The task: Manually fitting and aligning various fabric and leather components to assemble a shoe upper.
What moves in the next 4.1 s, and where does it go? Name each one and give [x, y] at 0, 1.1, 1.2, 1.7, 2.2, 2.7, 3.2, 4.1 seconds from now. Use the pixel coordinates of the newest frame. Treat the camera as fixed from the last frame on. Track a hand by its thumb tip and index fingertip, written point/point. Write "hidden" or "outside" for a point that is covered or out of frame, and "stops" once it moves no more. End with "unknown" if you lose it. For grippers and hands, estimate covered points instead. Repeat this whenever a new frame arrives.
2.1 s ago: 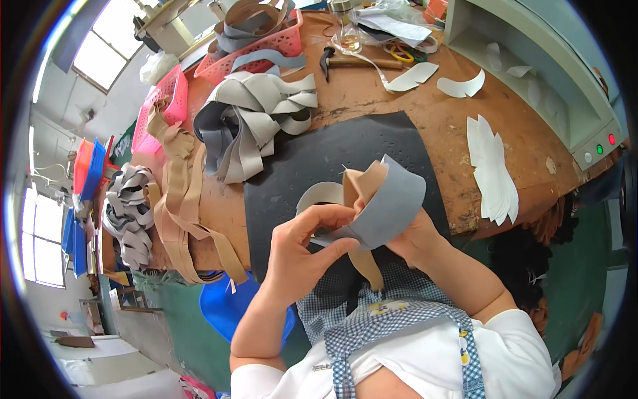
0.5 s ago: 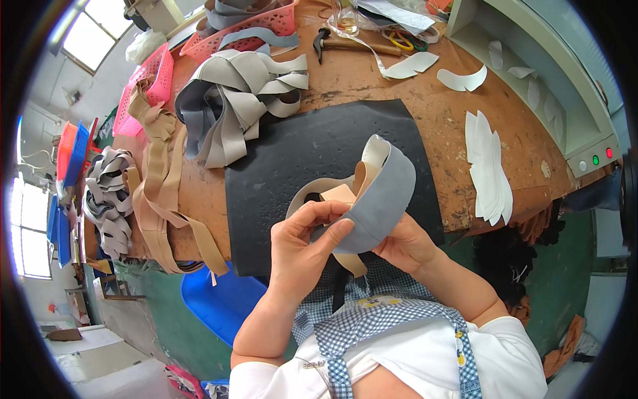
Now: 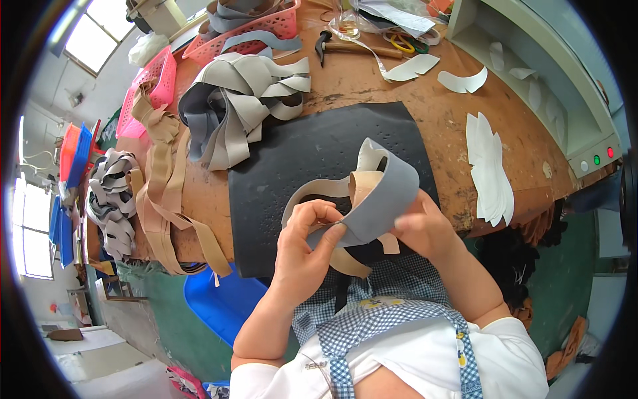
grey leather shoe upper loop: [384, 201] [367, 208] [367, 210] [374, 195] [377, 187] [374, 177] stops
tan lining strip: [364, 185] [362, 181] [363, 179] [358, 187] [364, 173] [295, 184] stops
left hand: [342, 229]/[338, 221] [345, 232]/[343, 221] [344, 233]/[344, 222] [348, 232]/[347, 219] [330, 234]/[332, 221] [338, 218]/[333, 201] [356, 213]/[352, 199] [356, 206]/[354, 202]
right hand: [399, 216]/[380, 178] [374, 193]/[366, 177] [375, 194]/[369, 177] [366, 202]/[358, 185] [372, 188]/[367, 172] [360, 194]/[355, 178] [370, 188]/[366, 169] [374, 183]/[369, 161]

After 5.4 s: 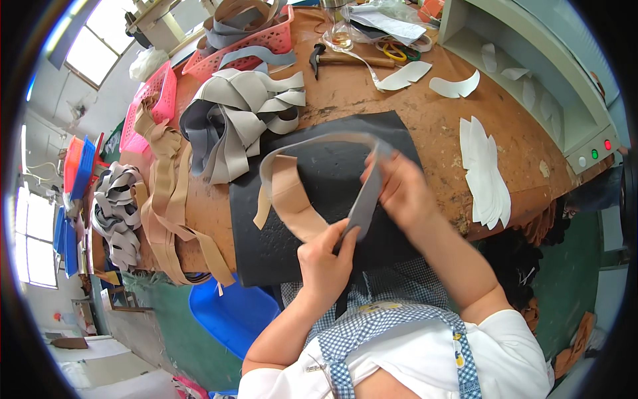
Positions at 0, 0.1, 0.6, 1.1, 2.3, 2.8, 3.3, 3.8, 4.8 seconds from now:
grey leather shoe upper loop: [367, 195] [401, 140] [335, 169] [334, 209] [310, 239] [305, 241] [306, 244] [308, 243] [322, 239]
tan lining strip: [294, 204] [312, 193] [320, 172] [402, 168] [362, 192] [366, 196] [371, 198] stops
left hand: [352, 227]/[349, 217] [342, 239]/[339, 221] [321, 201]/[332, 194] [316, 217]/[334, 189] [265, 238]/[302, 229] [331, 256]/[324, 242] [336, 254]/[330, 243] [334, 252]/[329, 241] [318, 238]/[316, 231]
right hand: [386, 156]/[376, 151] [408, 128]/[400, 123] [353, 202]/[367, 191] [369, 241]/[369, 231] [351, 273]/[361, 256] [346, 275]/[359, 263] [350, 260]/[357, 258] stops

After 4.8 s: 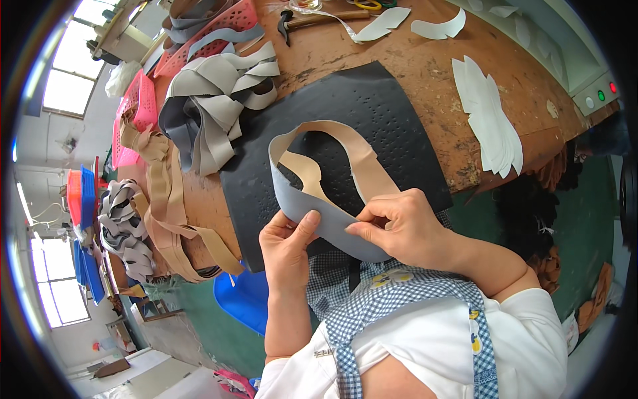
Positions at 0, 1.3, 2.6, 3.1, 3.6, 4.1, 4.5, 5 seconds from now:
grey leather shoe upper loop: [317, 213] [318, 200] [308, 102] [259, 150] [332, 126] [347, 112] [364, 117] [369, 118]
tan lining strip: [364, 165] [361, 164] [392, 93] [335, 112] [363, 186] [372, 185] [388, 183] [373, 186]
left hand: [313, 213]/[310, 205] [323, 215]/[320, 212] [304, 114]/[298, 92] [355, 200]/[357, 182] [366, 213]/[360, 200] [361, 205]/[362, 188] [369, 216]/[375, 189] [384, 213]/[393, 180]
right hand: [354, 230]/[361, 226] [344, 222]/[343, 216] [334, 149]/[332, 136] [357, 204]/[346, 192] [416, 171]/[401, 152] [404, 179]/[409, 173] [428, 171]/[424, 159] [426, 178]/[417, 164]

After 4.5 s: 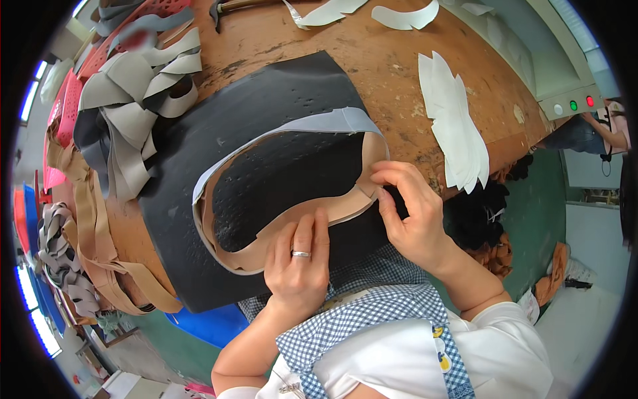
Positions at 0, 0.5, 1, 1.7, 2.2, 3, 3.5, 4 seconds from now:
grey leather shoe upper loop: [304, 124] [309, 125] [302, 118] [276, 182] [276, 170] [265, 148] [266, 105] [258, 90]
tan lining strip: [334, 207] [316, 210] [334, 204] [296, 216] [273, 215] [267, 214] [266, 210] [270, 210]
left hand: [312, 245]/[318, 215] [330, 240]/[340, 202] [329, 249]/[330, 205] [272, 254]/[245, 218] [308, 242]/[312, 226] [310, 241]/[309, 213] [313, 236]/[317, 216] [316, 235]/[317, 218]
right hand: [383, 191]/[380, 179] [380, 197]/[370, 184] [386, 193]/[377, 175] [365, 208]/[353, 199] [347, 219]/[348, 208] [342, 227]/[330, 214] [345, 207]/[340, 198] [347, 219]/[336, 201]

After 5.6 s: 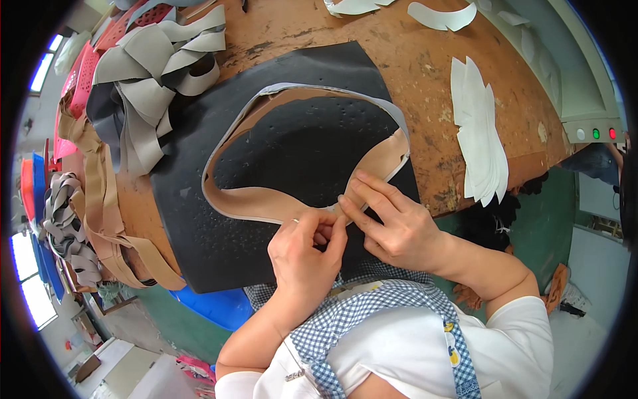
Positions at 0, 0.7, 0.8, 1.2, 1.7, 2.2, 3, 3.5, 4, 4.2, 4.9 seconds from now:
grey leather shoe upper loop: [299, 87] [296, 82] [297, 80] [295, 86] [309, 74] [318, 76] stops
tan lining strip: [284, 206] [292, 208] [292, 208] [289, 209] [304, 202] [284, 204] stops
left hand: [339, 219]/[332, 229] [324, 233]/[324, 224] [311, 234]/[314, 223] [310, 252]/[323, 224] [293, 214]/[292, 208] [317, 230]/[313, 215] [312, 227]/[318, 217] [315, 228]/[320, 217] [314, 235]/[321, 218] [314, 244]/[322, 219] [321, 244]/[334, 222]
right hand: [376, 226]/[352, 198] [370, 231]/[344, 206] [367, 232]/[343, 207] [365, 236]/[342, 211] [365, 238]/[342, 218] [362, 240]/[341, 218] [359, 242]/[341, 218] unknown

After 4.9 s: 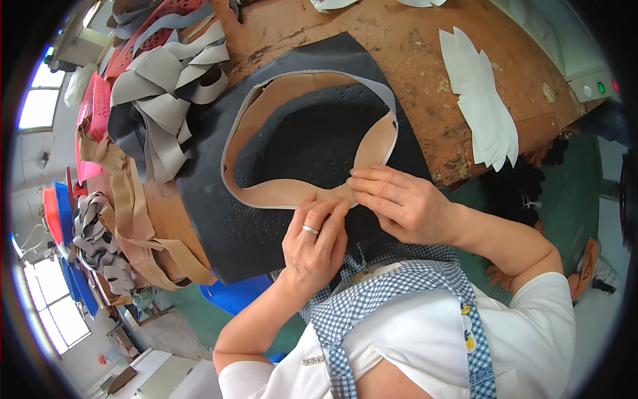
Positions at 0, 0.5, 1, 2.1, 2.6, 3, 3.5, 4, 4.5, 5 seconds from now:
grey leather shoe upper loop: [314, 72] [309, 67] [308, 69] [349, 109] [313, 122] [292, 99] [267, 144] [265, 150] [249, 136] [283, 160]
tan lining strip: [297, 192] [298, 191] [299, 193] [336, 210] [334, 240] [341, 247] [346, 283] [351, 266] [347, 268] [341, 178]
left hand: [339, 224]/[347, 200] [332, 220]/[337, 188] [335, 229]/[341, 199] [327, 118]/[320, 112] [294, 142]/[289, 130] [265, 165]/[248, 149] [265, 155]/[262, 159] [268, 155]/[263, 157] [251, 150]/[243, 147] [223, 197]/[217, 195]
right hand: [380, 208]/[359, 192] [381, 209]/[354, 186] [384, 206]/[355, 189] [373, 134]/[369, 127] [345, 129]/[348, 135] [345, 123]/[363, 113] [285, 142]/[288, 137] [292, 141]/[286, 138] [270, 133]/[268, 128] [293, 228]/[279, 191]

